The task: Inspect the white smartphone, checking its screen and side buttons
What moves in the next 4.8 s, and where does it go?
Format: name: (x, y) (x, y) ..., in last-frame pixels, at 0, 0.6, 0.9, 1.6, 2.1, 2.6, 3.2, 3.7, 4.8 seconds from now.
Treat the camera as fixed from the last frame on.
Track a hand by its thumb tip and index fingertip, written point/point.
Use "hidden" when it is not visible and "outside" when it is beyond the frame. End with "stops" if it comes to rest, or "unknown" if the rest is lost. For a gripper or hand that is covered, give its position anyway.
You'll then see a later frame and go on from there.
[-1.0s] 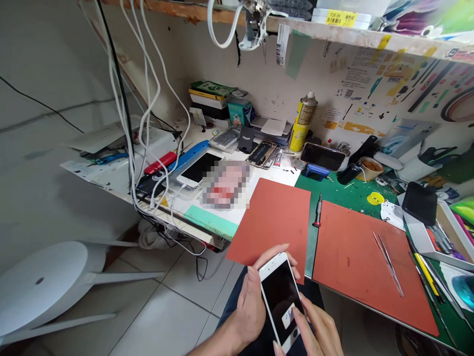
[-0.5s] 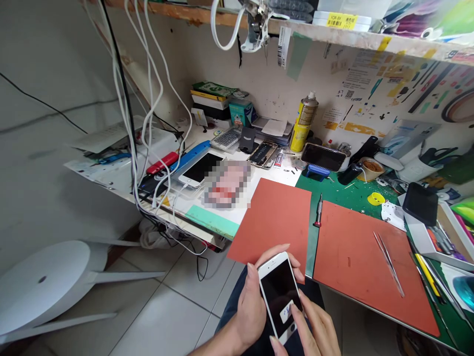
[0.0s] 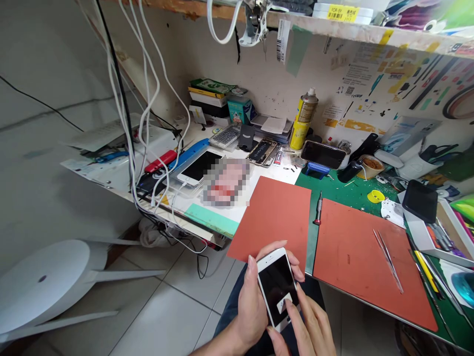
white smartphone with sticker: (278, 288) (277, 281) (272, 278) (274, 275) (273, 275) (272, 271) (281, 284) (300, 288) (311, 294)
left hand: (250, 253)/(284, 246) (253, 248)/(265, 245) (275, 260)/(253, 232) (282, 271)/(254, 230) (283, 271)/(253, 230) (279, 264)/(255, 229) (302, 292)/(275, 240) (294, 289)/(305, 283) (305, 304)/(319, 283)

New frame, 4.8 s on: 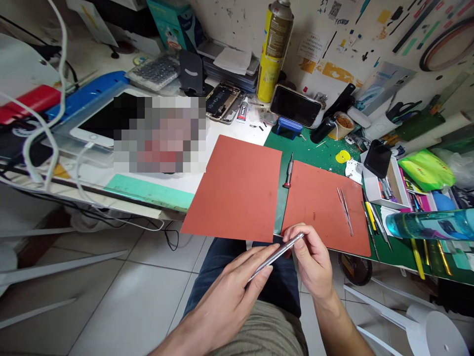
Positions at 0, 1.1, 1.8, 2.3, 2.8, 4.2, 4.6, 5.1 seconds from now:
white smartphone with sticker: (276, 256) (278, 255) (276, 249) (270, 257) (265, 270) (260, 262) stops
left hand: (269, 267)/(284, 245) (268, 267)/(283, 244) (265, 270)/(273, 242) unknown
right hand: (296, 239)/(289, 240) (283, 247)/(289, 243) (293, 236)/(293, 237) (292, 236)/(289, 245) (284, 243)/(282, 253) (270, 256)/(257, 254) stops

